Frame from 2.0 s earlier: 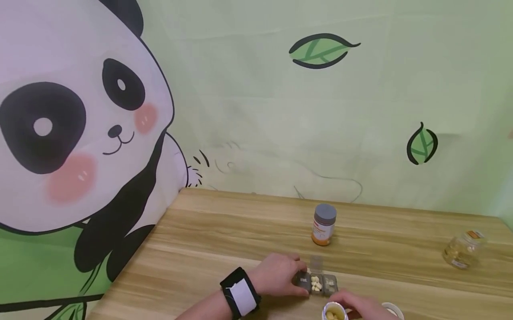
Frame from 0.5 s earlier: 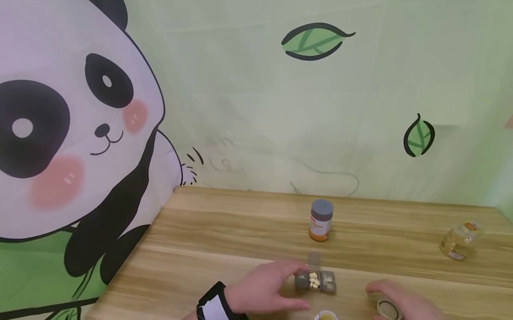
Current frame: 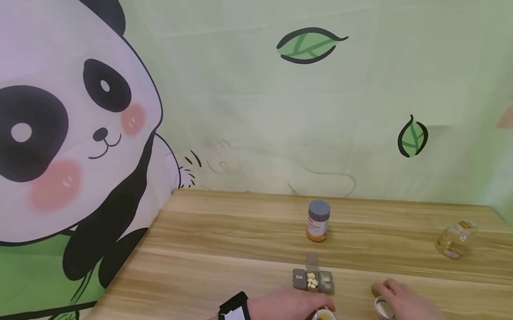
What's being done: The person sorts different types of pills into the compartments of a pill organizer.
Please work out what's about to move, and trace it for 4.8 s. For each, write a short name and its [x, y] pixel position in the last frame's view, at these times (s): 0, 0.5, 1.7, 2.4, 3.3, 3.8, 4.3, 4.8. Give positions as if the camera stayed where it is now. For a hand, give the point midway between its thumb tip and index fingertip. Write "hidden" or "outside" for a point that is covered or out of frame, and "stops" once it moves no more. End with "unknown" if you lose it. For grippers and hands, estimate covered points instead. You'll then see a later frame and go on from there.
white bottle cap: [384, 308] hidden [325, 314] stops
left hand: [320, 311] [318, 315] [306, 310] [309, 311] [311, 314] stops

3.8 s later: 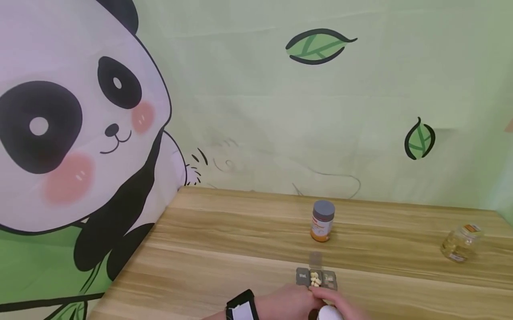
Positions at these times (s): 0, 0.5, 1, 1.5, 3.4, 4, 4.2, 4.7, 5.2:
white pill bottle with orange label: [319, 316] [320, 317] [320, 315] [321, 316] hidden [360, 308] [367, 299] [366, 269] [364, 245]
white bottle cap: [330, 314] [331, 314] [330, 313] [330, 313] hidden [364, 303] [372, 287] [371, 256] [367, 233]
left hand: [317, 310] [317, 314] [314, 313] [316, 311] [304, 295] [301, 286] [300, 283] stops
right hand: [308, 296] [324, 301] [324, 296] [315, 300] unknown

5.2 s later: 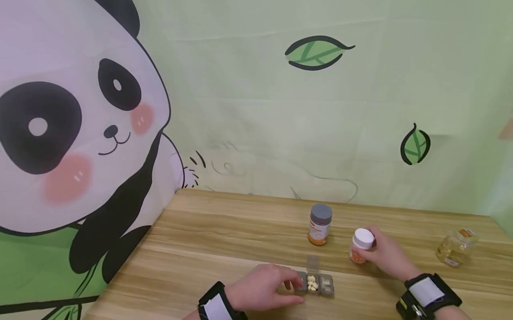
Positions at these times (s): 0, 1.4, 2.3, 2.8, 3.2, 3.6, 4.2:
white pill bottle with orange label: [361, 249] [361, 238] stops
white bottle cap: [364, 236] [364, 226] stops
left hand: [296, 285] [297, 272] stops
right hand: [346, 237] [306, 248] [306, 273] [303, 279] [304, 284] [304, 277] [304, 277]

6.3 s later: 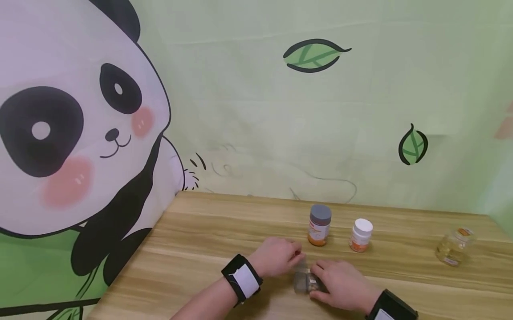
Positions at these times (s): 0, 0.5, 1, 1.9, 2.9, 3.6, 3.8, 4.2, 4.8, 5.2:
clear glass pill jar: [454, 248] [454, 248] [454, 248] [454, 247] [417, 272] [375, 303] [359, 312] [348, 317] [339, 314] [332, 315]
gold jar lid: [465, 233] [465, 233] [465, 233] [466, 233] [423, 256] [381, 291] [364, 304] [350, 313] [346, 311] [340, 313]
left hand: [294, 249] [286, 256] [291, 261] [291, 261] [291, 265] [293, 270] [295, 273] [298, 278] [331, 304] [322, 310]
right hand: [303, 276] [350, 259] [435, 238] [440, 222] [393, 251] [353, 284] [338, 297] [326, 303] [330, 301] [324, 305]

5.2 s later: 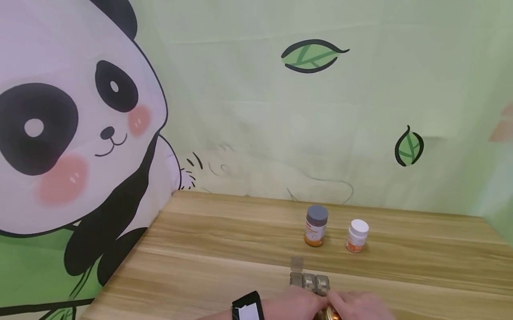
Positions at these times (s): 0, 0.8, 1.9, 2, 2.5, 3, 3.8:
left hand: [317, 310] [315, 311] [309, 314] [307, 315] [317, 314] stops
right hand: [318, 306] [316, 299] [310, 302] [308, 301] [324, 294] [321, 302] [320, 305]

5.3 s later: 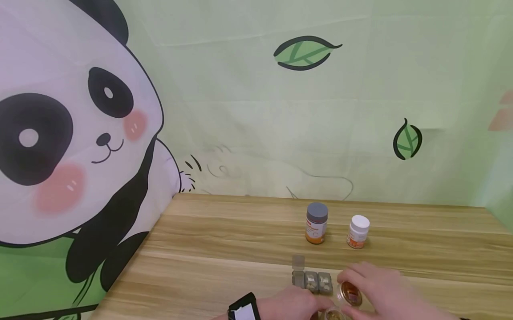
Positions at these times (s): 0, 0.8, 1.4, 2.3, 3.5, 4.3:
clear glass pill jar: [329, 316] [332, 315] [332, 316] [334, 315] [335, 315] [339, 302]
gold jar lid: [350, 292] [368, 295] [371, 296] [371, 294] [371, 294] hidden
left hand: [323, 311] [322, 312] [322, 312] [311, 301] [291, 273] [291, 273]
right hand: [329, 285] [350, 285] [353, 288] unknown

